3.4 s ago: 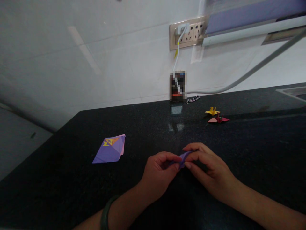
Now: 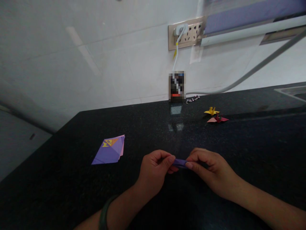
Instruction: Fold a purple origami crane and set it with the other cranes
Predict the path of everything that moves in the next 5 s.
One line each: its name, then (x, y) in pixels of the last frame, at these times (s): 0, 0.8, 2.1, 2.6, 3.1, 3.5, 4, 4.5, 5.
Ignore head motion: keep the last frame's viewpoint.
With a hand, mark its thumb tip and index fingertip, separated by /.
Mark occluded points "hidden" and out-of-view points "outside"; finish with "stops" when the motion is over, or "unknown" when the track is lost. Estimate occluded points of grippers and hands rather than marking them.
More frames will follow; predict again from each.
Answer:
purple origami crane: (180, 163) (179, 161) (182, 165) (187, 172) (190, 157) (192, 156) (188, 159) (185, 158) (183, 154)
left hand: (175, 157)/(175, 160) (180, 162)/(180, 165) (186, 168)/(185, 175) (191, 173)/(192, 179) (187, 167)/(187, 174) (181, 162)/(177, 179) (191, 169)/(190, 177) (188, 166)/(189, 169) (188, 165)/(188, 171)
right hand: (188, 164)/(189, 171) (181, 166)/(182, 170) (182, 164)/(187, 169) (182, 164)/(186, 171) (189, 148)/(191, 157) (192, 146)/(197, 155) (184, 157)/(186, 165) (189, 151)/(184, 153) (184, 157)/(187, 165)

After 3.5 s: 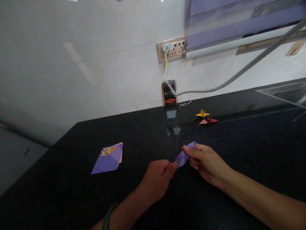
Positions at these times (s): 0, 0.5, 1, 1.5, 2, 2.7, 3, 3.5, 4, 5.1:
purple origami crane: (184, 156) (181, 159) (178, 158) (176, 155) (177, 155) (175, 163) (172, 160) (174, 158) stops
left hand: (175, 163)/(173, 179) (183, 168)/(184, 176) (181, 165)/(182, 168) (180, 164)/(181, 170) (180, 165)/(181, 175) (176, 161)/(176, 166) (172, 156)/(173, 159) (175, 160)/(176, 162) (177, 161)/(176, 163) (177, 163)/(177, 164)
right hand: (184, 147)/(189, 154) (177, 157)/(179, 165) (180, 151)/(177, 154) (177, 158)/(180, 165) (178, 155)/(183, 163) (176, 159)/(182, 166) (175, 162)/(176, 165) (177, 159)/(178, 163) (178, 159)/(179, 159) (179, 161)/(179, 161)

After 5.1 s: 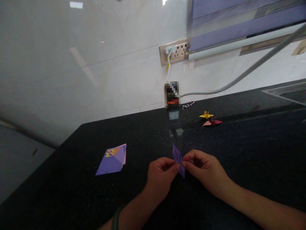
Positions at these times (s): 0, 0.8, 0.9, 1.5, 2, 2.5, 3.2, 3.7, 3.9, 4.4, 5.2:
purple origami crane: (179, 161) (179, 161) (179, 161) (181, 160) (178, 158) (179, 159) (180, 160) (179, 159) (179, 159) (180, 159) (182, 152)
left hand: (181, 166)/(181, 167) (180, 165)/(180, 166) (180, 165)/(180, 166) (181, 164)/(184, 164) (179, 166)/(185, 169) (177, 166)/(184, 170) (178, 166)/(184, 168) (176, 162)/(181, 165) (178, 162)/(181, 164) (179, 163)/(177, 163) (181, 152)/(184, 154)
right hand: (183, 164)/(184, 164) (183, 164)/(184, 165) (183, 164)/(184, 166) (185, 163)/(185, 168) (186, 167)/(182, 169) (184, 166)/(178, 166) (186, 166)/(181, 168) (183, 162)/(180, 164) (182, 162)/(180, 164) (184, 163)/(184, 169) (191, 168)/(181, 160)

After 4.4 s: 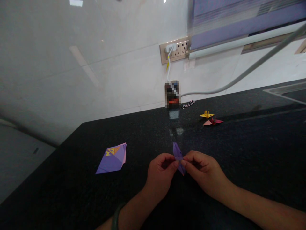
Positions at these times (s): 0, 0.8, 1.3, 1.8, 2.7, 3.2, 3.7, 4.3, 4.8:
purple origami crane: (179, 158) (181, 152) (183, 157) (184, 157) (181, 156) (179, 150) (180, 151) (181, 156) (181, 156)
left hand: (179, 162)/(177, 162) (181, 151)/(183, 154) (183, 156)/(185, 157) (185, 157)/(184, 157) (184, 159)/(185, 161) (182, 157)/(186, 157) (183, 159)/(183, 156) (183, 160)/(183, 157) (182, 158)/(184, 159)
right hand: (183, 163)/(183, 168) (190, 168)/(180, 160) (187, 160)/(183, 161) (188, 160)/(184, 161) (189, 161)/(185, 162) (188, 160)/(180, 155) (188, 160)/(182, 156) (188, 160)/(182, 160) (188, 162)/(187, 161)

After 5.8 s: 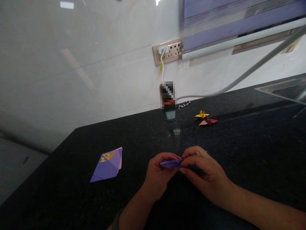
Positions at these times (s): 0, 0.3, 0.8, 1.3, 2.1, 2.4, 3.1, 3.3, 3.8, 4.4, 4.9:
left hand: (180, 167)/(178, 162) (180, 168)/(178, 162) (180, 165)/(179, 159) (174, 161)/(174, 159) (172, 159)/(172, 158) (174, 162)/(173, 159) (177, 165)/(176, 162) (178, 165)/(176, 163) (180, 167)/(177, 163) (182, 170)/(178, 162) (181, 165)/(180, 159)
right hand: (186, 168)/(181, 168) (187, 167)/(183, 170) (188, 163)/(181, 165) (184, 168)/(178, 166) (184, 163)/(178, 162) (184, 164)/(179, 167) (182, 163)/(178, 167) (183, 163)/(179, 167) (182, 163)/(180, 165) (184, 162)/(181, 166) (185, 162)/(183, 165)

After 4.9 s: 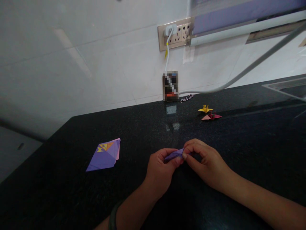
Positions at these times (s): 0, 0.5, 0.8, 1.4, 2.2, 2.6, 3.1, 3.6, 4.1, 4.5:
left hand: (184, 159)/(182, 152) (183, 157)/(179, 152) (180, 156)/(176, 151) (180, 159)/(175, 150) (181, 157)/(180, 150) (181, 158)/(179, 155) (178, 157)/(178, 158) (183, 157)/(183, 156) (184, 156)/(189, 161) (180, 154)/(182, 162)
right hand: (188, 155)/(185, 158) (186, 154)/(184, 157) (188, 154)/(183, 152) (185, 159)/(181, 160) (185, 155)/(182, 160) (181, 158)/(180, 160) (180, 159)/(180, 161) (183, 157)/(182, 161) (185, 158)/(184, 163) (184, 158)/(181, 165)

